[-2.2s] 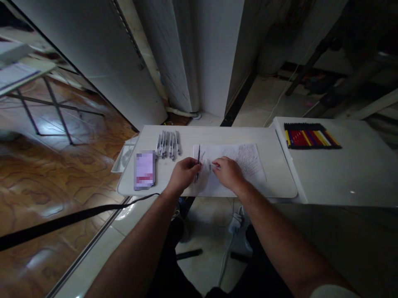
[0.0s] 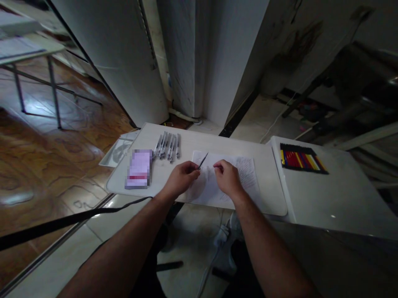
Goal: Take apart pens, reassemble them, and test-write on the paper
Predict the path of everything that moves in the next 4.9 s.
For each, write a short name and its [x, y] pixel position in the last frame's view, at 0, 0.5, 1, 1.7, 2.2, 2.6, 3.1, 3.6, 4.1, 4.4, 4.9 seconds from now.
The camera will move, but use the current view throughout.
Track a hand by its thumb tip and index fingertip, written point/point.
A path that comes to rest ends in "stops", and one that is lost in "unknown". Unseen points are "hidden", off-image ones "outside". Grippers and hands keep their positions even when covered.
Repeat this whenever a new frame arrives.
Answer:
black ink refill: [203, 161] [205, 165] [208, 167] [207, 168] [207, 172] [207, 173] [209, 172] [209, 173] [208, 173] [213, 171] [227, 162]
pen front grip section: [195, 171] [195, 172] [196, 173] [195, 174] [195, 177] [199, 177] [202, 176] [202, 178] [202, 177] [204, 177] [198, 185]
left hand: [201, 173]/[198, 171] [200, 173]/[199, 171] [199, 175]/[200, 172] [199, 176]/[200, 173] [201, 179]/[201, 174] [203, 181]/[202, 177] [203, 178]/[205, 178] [203, 179]/[209, 173] stops
right hand: [217, 169]/[213, 167] [221, 161]/[223, 161] [223, 162]/[224, 161] [218, 165]/[220, 163] [214, 167]/[217, 166] [212, 170]/[216, 170] [212, 169]/[215, 169] [211, 168]/[214, 169] [210, 169]/[212, 170] [216, 164]/[217, 166] [235, 154]/[235, 158]

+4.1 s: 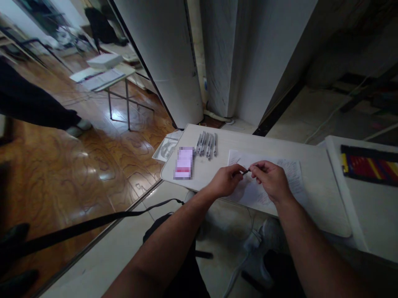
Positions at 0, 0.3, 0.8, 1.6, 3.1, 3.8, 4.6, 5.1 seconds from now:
black ink refill: [246, 171] [252, 169] [270, 162] [264, 163] [248, 172] [246, 172] [236, 155] [235, 155]
pen front grip section: [240, 175] [242, 174] [236, 181] [234, 183] [241, 176] [238, 177] [231, 173] [230, 173]
left hand: [241, 176]/[246, 172] [242, 176]/[245, 175] [244, 175]/[246, 173] [244, 176]/[247, 174] [243, 179]/[248, 177] [245, 178]/[245, 174] [234, 166]/[235, 160] [234, 165]/[235, 160]
right hand: [250, 167]/[250, 168] [257, 162]/[258, 164] [280, 153]/[279, 157] [272, 155]/[273, 160] [251, 168]/[253, 169] [249, 167]/[249, 168] [251, 171]/[248, 171] [240, 175]/[245, 168]

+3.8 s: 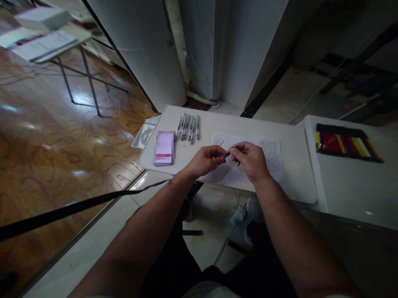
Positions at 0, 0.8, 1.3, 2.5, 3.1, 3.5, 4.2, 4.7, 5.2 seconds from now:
black ink refill: [228, 154] [217, 137] [216, 137] [226, 145] [227, 147] [228, 146] [229, 146] [227, 144] [224, 143]
pen front grip section: [220, 160] [213, 156] [212, 156] [219, 163] [220, 164] [220, 164] [217, 163] [217, 160] [213, 159]
clear pen barrel: hidden hidden [227, 157] [234, 147] [232, 147] [232, 147] [244, 141] [237, 147] [234, 155]
left hand: [226, 160]/[227, 156] [215, 149]/[217, 143] [215, 148]/[216, 143] [224, 155]/[225, 151] [227, 156]/[227, 152] [227, 156]/[227, 153] [225, 156]/[227, 151] [224, 154]/[225, 149] [222, 153]/[222, 148]
right hand: [230, 149]/[231, 150] [233, 153]/[231, 153] [223, 158]/[229, 151] [230, 147]/[233, 148] [228, 149]/[231, 149] [228, 149]/[231, 149] [241, 146]/[243, 143] [230, 151]/[232, 150] [229, 158]/[235, 150]

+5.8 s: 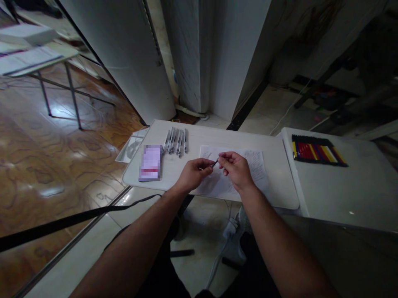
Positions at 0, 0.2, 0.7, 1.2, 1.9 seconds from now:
black ink refill: [216, 162] [219, 162] [235, 153] [232, 154] [229, 154]
left hand: [215, 169]/[215, 165] [215, 170]/[215, 167] [209, 162]/[206, 161] [205, 158]/[202, 157] [211, 164]/[212, 162]
right hand: [219, 158]/[220, 156] [222, 155]/[224, 156] [242, 147]/[244, 149] [240, 148]/[242, 150] [239, 149]/[240, 150]

